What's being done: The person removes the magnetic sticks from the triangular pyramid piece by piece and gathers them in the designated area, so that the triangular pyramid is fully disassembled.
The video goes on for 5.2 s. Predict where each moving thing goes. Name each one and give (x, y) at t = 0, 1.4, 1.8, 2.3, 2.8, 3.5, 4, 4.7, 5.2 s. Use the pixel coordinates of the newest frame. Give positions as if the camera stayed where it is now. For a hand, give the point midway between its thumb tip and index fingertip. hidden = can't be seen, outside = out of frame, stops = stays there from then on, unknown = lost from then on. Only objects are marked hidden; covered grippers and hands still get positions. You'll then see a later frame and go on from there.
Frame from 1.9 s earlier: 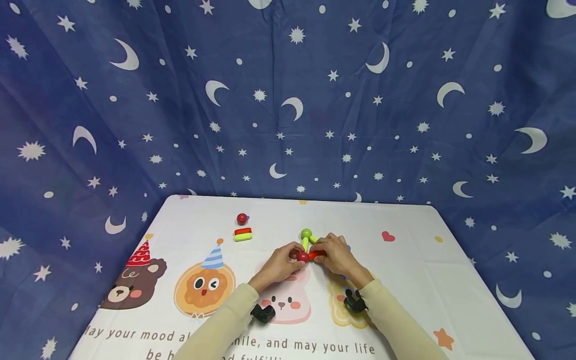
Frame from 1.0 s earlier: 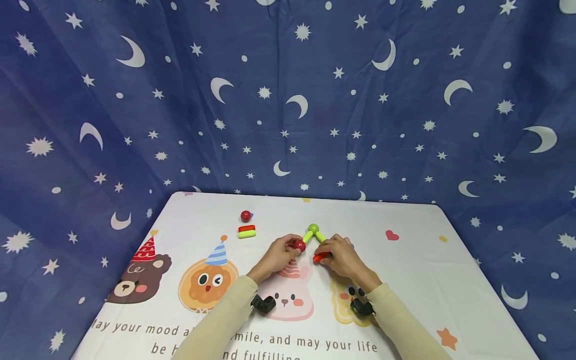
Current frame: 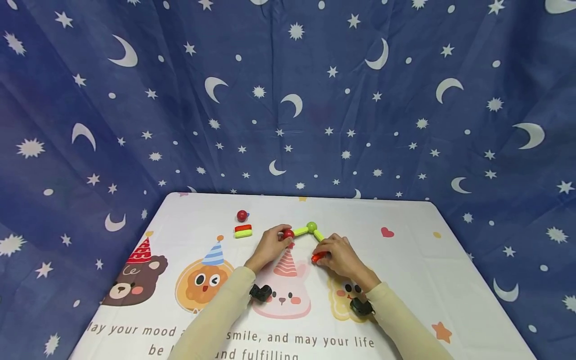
red magnetic ball: (288, 234) (288, 236) (288, 238) (283, 241) (265, 235) (231, 218) stops
left hand: (291, 233) (291, 236) (291, 239) (285, 242) (267, 235) (232, 218) (229, 218) (230, 216) (225, 215)
right hand: (314, 259) (299, 232) stops

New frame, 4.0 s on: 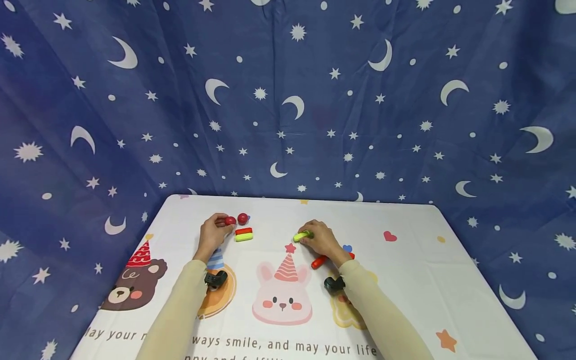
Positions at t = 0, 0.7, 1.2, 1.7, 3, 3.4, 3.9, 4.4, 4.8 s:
left hand: (230, 221) (230, 219) (226, 217) (237, 217) (277, 235) (294, 246) (313, 253) (319, 261) (319, 262)
right hand: (299, 237) (298, 236) (298, 236) (300, 236) (313, 240) (321, 247) (329, 250) stops

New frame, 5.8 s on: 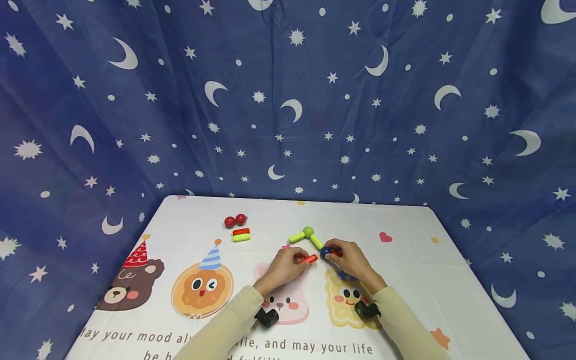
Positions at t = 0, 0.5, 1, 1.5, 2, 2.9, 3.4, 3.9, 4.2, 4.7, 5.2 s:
red magnetic stick: (309, 260) (286, 252) (268, 249) (252, 243) (244, 243) stops
left hand: (309, 261) (287, 253) (268, 249) (252, 244) (243, 244) (243, 238) (264, 235) (285, 236) (291, 236) (296, 237) (296, 239)
right hand: (324, 252) (324, 251) (324, 251) (324, 251) (324, 251) (323, 252) (320, 242) (313, 232) (310, 229) (308, 230) (306, 230)

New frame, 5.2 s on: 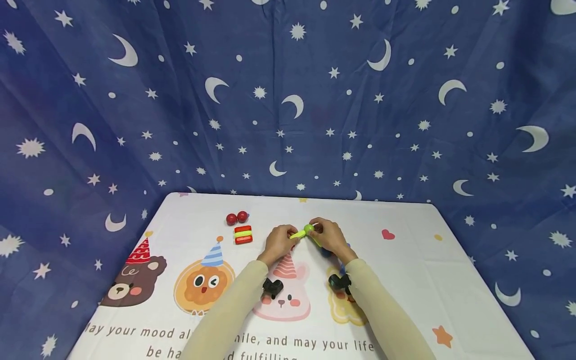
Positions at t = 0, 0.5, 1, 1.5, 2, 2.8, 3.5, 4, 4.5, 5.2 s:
lime green magnetic stick: (298, 235) (297, 238) (293, 244) (282, 247) (262, 247) (245, 245) stops
left hand: (298, 236) (297, 239) (293, 245) (283, 248) (264, 248) (245, 247) (242, 246) (241, 242) (251, 238) (284, 235)
right hand: (308, 228) (308, 227) (308, 228) (308, 227) (308, 228) (308, 228) (308, 228) (309, 228) (315, 230) (316, 239)

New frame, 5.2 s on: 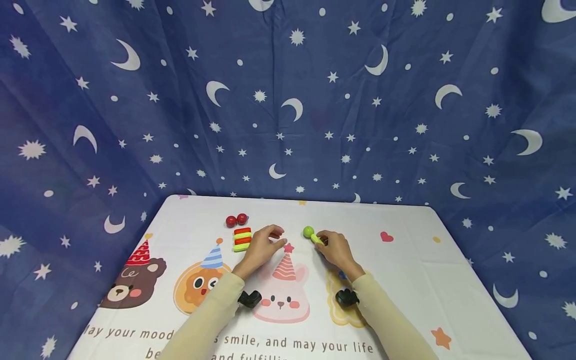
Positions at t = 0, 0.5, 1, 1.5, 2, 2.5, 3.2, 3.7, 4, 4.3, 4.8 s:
green magnetic ball: (309, 232) (306, 237) (304, 243) (304, 243) (301, 245) (288, 242) (258, 233) (237, 230) (226, 228) (222, 226) (220, 225)
left hand: (284, 237) (293, 238) (298, 239) (305, 243) (303, 245) (289, 242) (259, 233) (238, 228) (227, 227) (222, 226) (219, 224)

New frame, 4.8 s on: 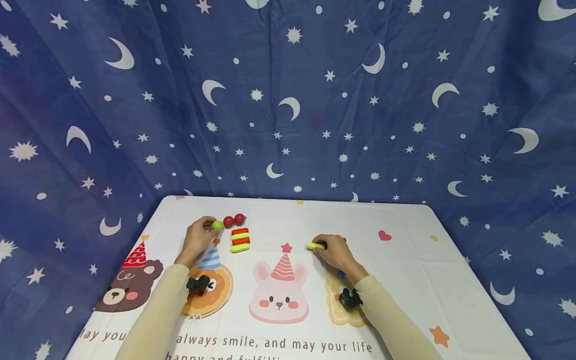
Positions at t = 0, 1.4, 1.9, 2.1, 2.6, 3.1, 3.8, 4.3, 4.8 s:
left hand: (217, 224) (236, 226) (269, 237) (282, 240) (303, 241) (312, 241) (316, 245) stops
right hand: (312, 246) (315, 244) (326, 242) stops

